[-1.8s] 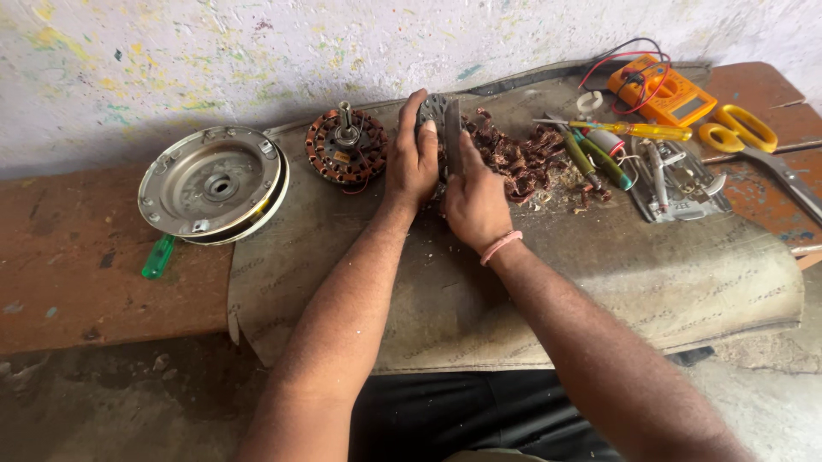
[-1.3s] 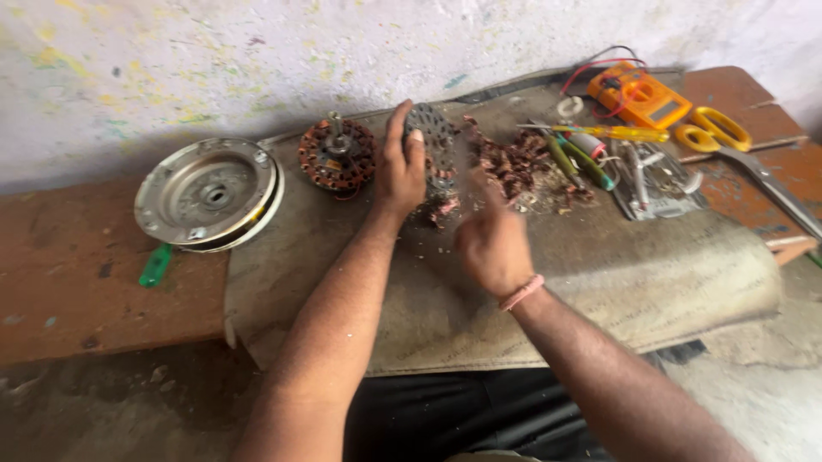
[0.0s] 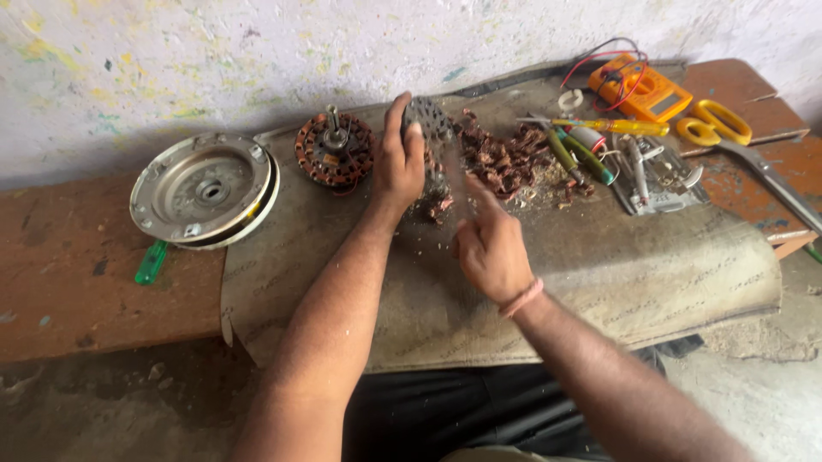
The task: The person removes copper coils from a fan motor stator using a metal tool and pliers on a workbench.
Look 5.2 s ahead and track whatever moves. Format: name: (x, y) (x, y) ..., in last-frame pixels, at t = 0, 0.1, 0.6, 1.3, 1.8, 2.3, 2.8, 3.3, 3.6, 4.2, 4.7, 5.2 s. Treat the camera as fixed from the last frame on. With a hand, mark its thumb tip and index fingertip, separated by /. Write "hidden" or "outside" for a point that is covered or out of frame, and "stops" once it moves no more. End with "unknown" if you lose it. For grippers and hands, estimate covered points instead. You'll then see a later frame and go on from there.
flat metal blade tool: (456, 167) (474, 159) (439, 141) (441, 168) (446, 178) (444, 169) (442, 180) (460, 138) (440, 138) (450, 135) (443, 140) (440, 143)
right hand: (470, 227)/(467, 178) (477, 209)/(488, 159) (447, 179)/(454, 138) (445, 205)/(448, 159) (456, 220)/(460, 175) (447, 208)/(451, 161) (455, 220)/(456, 176) (456, 167)/(453, 148) (456, 170)/(472, 133) (453, 162)/(462, 153) (456, 167)/(464, 136) (450, 166)/(455, 138)

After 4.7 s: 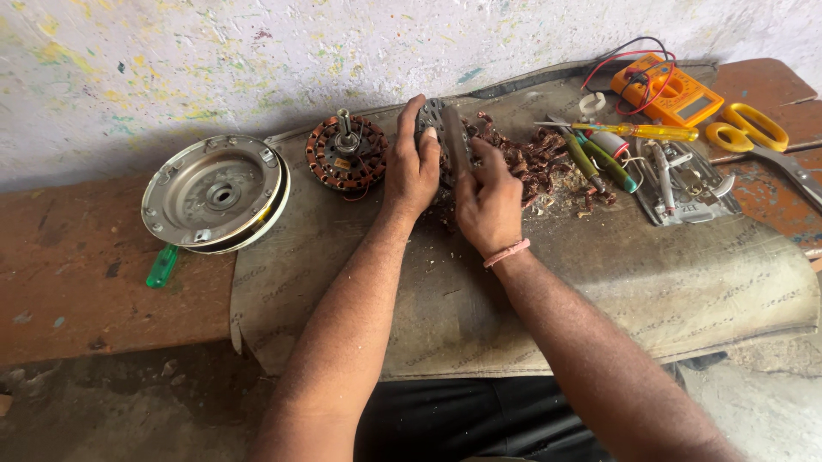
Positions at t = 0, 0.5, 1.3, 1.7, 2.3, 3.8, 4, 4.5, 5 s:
flat metal blade tool: (456, 145) (453, 148) (455, 149) (457, 144) (459, 151) (463, 146) (457, 146) (457, 147) (461, 186)
left hand: (428, 133)/(418, 97) (427, 134)/(419, 97) (428, 132)/(418, 96) (428, 131)/(420, 97) (429, 105)/(417, 109) stops
right hand: (470, 173)/(478, 141) (463, 173)/(468, 142) (460, 170)/(468, 132) (461, 177)/(469, 128) (460, 177)/(476, 130) (465, 175)/(475, 137) (461, 174)/(469, 136) (461, 174)/(471, 136) (466, 215)/(470, 170)

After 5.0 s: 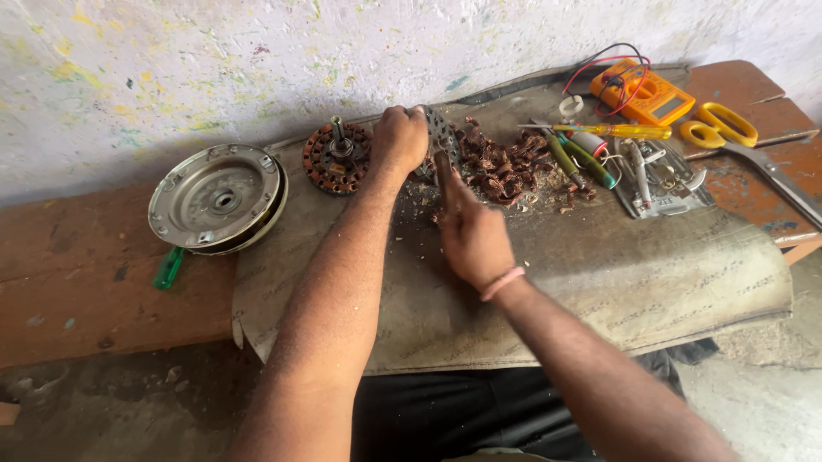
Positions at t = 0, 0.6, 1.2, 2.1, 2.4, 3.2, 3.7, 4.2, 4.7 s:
flat metal blade tool: (446, 181) (444, 143) (445, 150) (441, 156) (468, 171) (443, 145) (443, 152) (444, 169) (515, 132)
right hand: (452, 209)/(454, 166) (455, 172)/(453, 141) (456, 175)/(455, 148) (449, 188)/(451, 143) (477, 204)/(476, 169) (451, 184)/(456, 136) (449, 189)/(460, 149) (453, 197)/(454, 162) (522, 167)/(511, 117)

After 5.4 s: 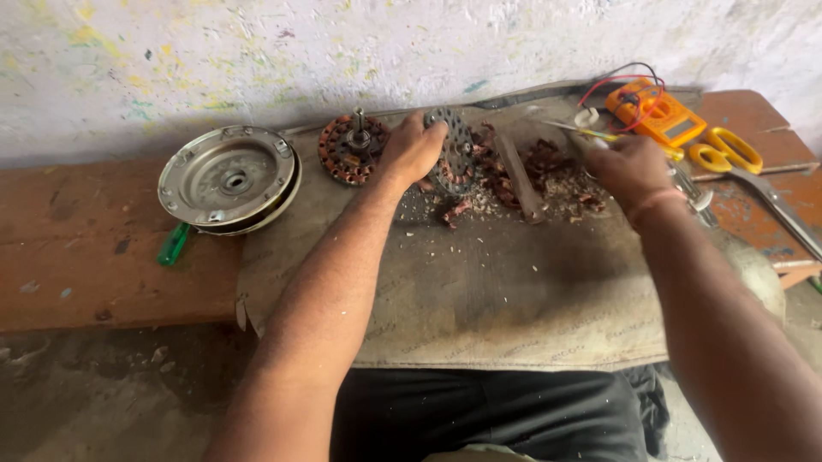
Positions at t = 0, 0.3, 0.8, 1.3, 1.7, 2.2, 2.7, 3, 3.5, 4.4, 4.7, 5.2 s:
grey perforated stator core: (451, 151) (450, 153) (452, 149) (454, 154) (456, 149) (452, 151) (454, 150) (451, 150) (452, 125) (448, 139) stops
green-handled pliers: (591, 148) (583, 137) (511, 171) (498, 165) (497, 161) (483, 157) (473, 173) (478, 183) (497, 141) (480, 155) stops
left hand: (438, 131)/(414, 118) (443, 135)/(435, 124) (447, 123)/(438, 148) (449, 122)/(448, 137) (451, 125)/(453, 138) (446, 122)/(449, 140) (443, 128)/(446, 143) (441, 122)/(442, 144) (459, 151)/(449, 131) (432, 122)/(435, 119) (444, 121)/(419, 103) (445, 126)/(435, 114)
right hand: (590, 151)/(597, 170) (597, 167)/(584, 165) (532, 191)/(521, 175) (531, 179)/(517, 159) (529, 165)/(514, 152) (501, 164)/(510, 140) (488, 183)/(517, 158) (491, 195)/(504, 169) (501, 168)/(505, 145) (475, 160)/(476, 171) (474, 161)/(474, 173) (467, 161)/(472, 179)

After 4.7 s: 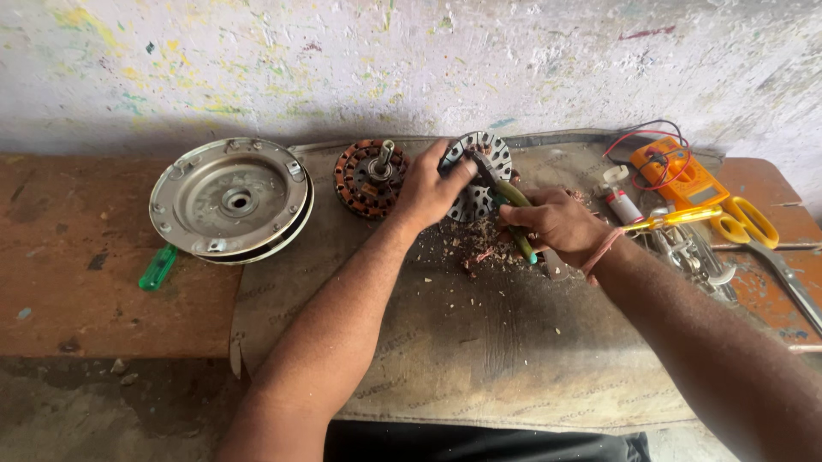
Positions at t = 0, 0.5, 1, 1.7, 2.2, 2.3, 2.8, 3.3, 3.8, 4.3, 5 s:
green-handled pliers: (507, 201) (508, 204) (508, 206) (515, 180) (507, 207) (504, 208) (499, 206) (510, 206) (505, 190) (503, 189) (494, 213)
left hand: (475, 159)/(448, 134) (477, 167)/(466, 150) (453, 149)/(461, 166) (454, 151)/(463, 157) (453, 148)/(460, 158) (454, 148)/(460, 154) (454, 147)/(461, 157) (452, 147)/(458, 158) stops
right hand: (505, 210)/(501, 219) (500, 210)/(500, 228) (498, 225)/(509, 238) (533, 186)/(551, 178) (500, 211)/(502, 223) (501, 208)/(499, 219) (504, 200)/(495, 209) (498, 212)/(504, 219) (506, 225)/(513, 213) (513, 211)/(529, 199) (492, 210)/(488, 227)

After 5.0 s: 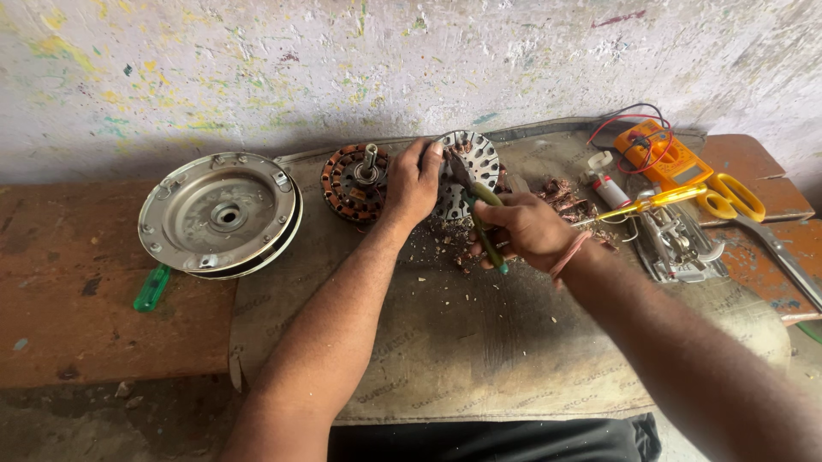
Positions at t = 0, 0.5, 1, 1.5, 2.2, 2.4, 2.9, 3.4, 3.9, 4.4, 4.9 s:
grey perforated stator core: (465, 175) (467, 174) (464, 175) (465, 175) (473, 178) (482, 182) (485, 185) (465, 189) (469, 191) (475, 182) (466, 190)
flat metal blade tool: (519, 185) (519, 185) (519, 185) (519, 185) (519, 185) (519, 185) (519, 185) (519, 185) (538, 216) (553, 155) (506, 161)
green-handled pliers: (482, 207) (478, 207) (493, 164) (490, 209) (527, 214) (530, 229) (529, 229) (583, 212) (622, 221) stops
left hand: (437, 146)/(438, 152) (437, 146)/(429, 142) (436, 146)/(439, 151) (437, 145)/(435, 145) (457, 157)/(458, 167) (468, 160)/(467, 153) (467, 161)/(463, 150) (449, 150)/(446, 176) (453, 163)/(450, 181) (460, 159)/(471, 155) (456, 147)/(452, 169)
right hand: (479, 204)/(477, 222) (464, 218)/(466, 221) (520, 175)/(530, 147) (483, 203)/(476, 229) (525, 230)/(531, 233) (542, 247)/(518, 241) (541, 239)/(517, 238) (573, 231)/(594, 222) (538, 242)/(560, 239) (544, 178)/(552, 181) (509, 187)/(510, 163)

